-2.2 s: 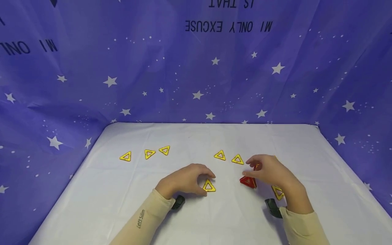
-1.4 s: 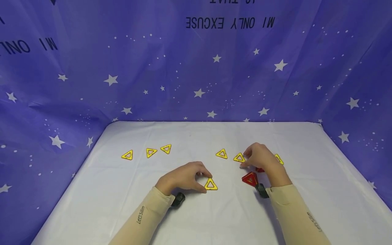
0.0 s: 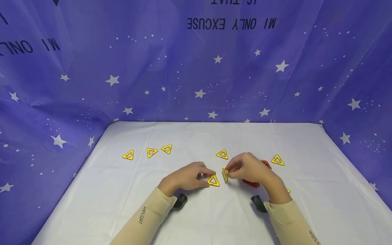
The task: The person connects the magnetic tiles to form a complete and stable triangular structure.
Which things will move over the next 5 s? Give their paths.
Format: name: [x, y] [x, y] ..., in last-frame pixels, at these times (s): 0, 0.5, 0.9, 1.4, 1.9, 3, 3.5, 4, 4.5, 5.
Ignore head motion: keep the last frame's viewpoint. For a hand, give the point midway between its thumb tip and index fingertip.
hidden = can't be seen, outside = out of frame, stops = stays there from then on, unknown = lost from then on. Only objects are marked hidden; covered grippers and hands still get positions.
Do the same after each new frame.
yellow and red triangle tile: [225, 175] [219, 180] [217, 179] [218, 179] [218, 178] [217, 176] stops
yellow and red triangle tile: [167, 149] [167, 149] [167, 149] [167, 149] [168, 149] [192, 158] [205, 172] [210, 173] stops
left hand: [211, 181] [211, 182] [208, 181] [170, 154] [162, 148] [189, 155] [204, 171] [210, 175] stops
right hand: [226, 175] [219, 181] [217, 181] [217, 181] [217, 181] [216, 180] [215, 178] [215, 176] [214, 177] [216, 179]

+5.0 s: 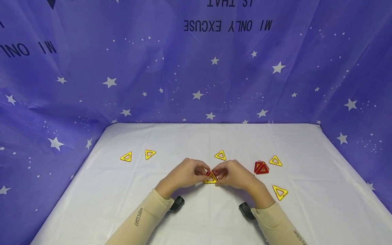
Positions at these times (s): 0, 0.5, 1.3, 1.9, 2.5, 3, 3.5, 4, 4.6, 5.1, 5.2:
yellow and red triangle tile: [211, 180] [211, 183] [211, 182] [211, 182] [212, 181] [211, 180] [217, 171] [221, 166] [224, 165] [227, 164] [228, 164]
yellow and red triangle tile: [214, 176] [210, 177] [209, 177] [210, 177] [210, 176] [211, 175] [217, 166] [221, 161] [224, 160] [227, 159] [228, 159]
yellow and red triangle tile: [208, 175] [208, 182] [209, 182] [208, 181] [209, 180] [209, 178] [215, 169] [220, 164] [223, 163] [226, 162] [227, 162]
yellow and red triangle tile: [220, 156] [220, 156] [220, 156] [221, 161] [216, 179] [215, 177] [221, 168] [226, 163] [228, 162] [231, 161] [232, 161]
left hand: [208, 177] [207, 181] [207, 183] [207, 182] [207, 182] [206, 181] [205, 176] [201, 174] [162, 151] [150, 151] [149, 151]
right hand: [213, 180] [221, 165] [224, 161] [222, 161] [216, 180] [210, 179] [216, 171] [222, 164] [225, 163] [227, 163] [228, 163]

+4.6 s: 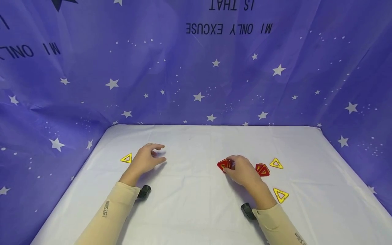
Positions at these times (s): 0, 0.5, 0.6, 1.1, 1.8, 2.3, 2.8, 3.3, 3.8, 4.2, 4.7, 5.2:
yellow and red triangle tile: [150, 155] [150, 155] [151, 156] [152, 155] [200, 174] [213, 189] stops
yellow and red triangle tile: [276, 164] [276, 164] [276, 164] [276, 164] [276, 164] [276, 164] [276, 164] [276, 164] [276, 162] [275, 154] [251, 160] [228, 176]
left hand: [163, 153] [150, 152] [150, 153] [152, 155] [201, 176] [214, 192] [209, 190] stops
right hand: [225, 165] [228, 165] [229, 165] [230, 164] [231, 164] [252, 152] [277, 156] [281, 166] [281, 167] [279, 155] [253, 161] [230, 177]

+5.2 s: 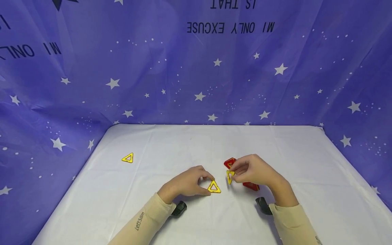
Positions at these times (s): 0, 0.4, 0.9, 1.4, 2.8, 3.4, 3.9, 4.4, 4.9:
yellow and red triangle tile: [230, 176] [224, 183] [219, 185] [219, 185] [219, 185] [219, 184] [218, 183] stops
yellow and red triangle tile: [128, 159] [128, 159] [128, 159] [128, 159] [129, 159] [135, 154] [153, 153] [186, 165] [208, 176]
left hand: [211, 189] [212, 189] [211, 188] [205, 186] [123, 159] [129, 154] [150, 150] [185, 162] [209, 176]
right hand: [232, 178] [225, 184] [219, 186] [218, 188] [218, 187] [218, 188] [218, 187] [217, 184] [216, 183]

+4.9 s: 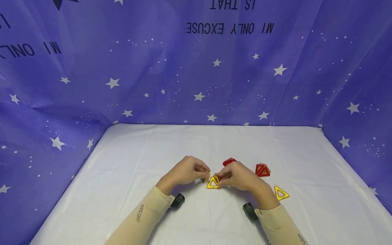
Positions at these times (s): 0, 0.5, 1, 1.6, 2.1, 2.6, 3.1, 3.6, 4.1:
yellow and red triangle tile: [207, 176] [209, 179] [210, 180] stops
yellow and red triangle tile: [281, 193] [281, 193] [281, 193] [281, 193] [281, 193] [281, 194] [275, 183] [239, 177] [223, 181]
left hand: [208, 176] [213, 180] [209, 178] [209, 185] stops
right hand: [215, 183] [214, 183] [224, 177] [258, 174] [286, 196] [284, 198] [279, 185] [243, 180] [226, 184]

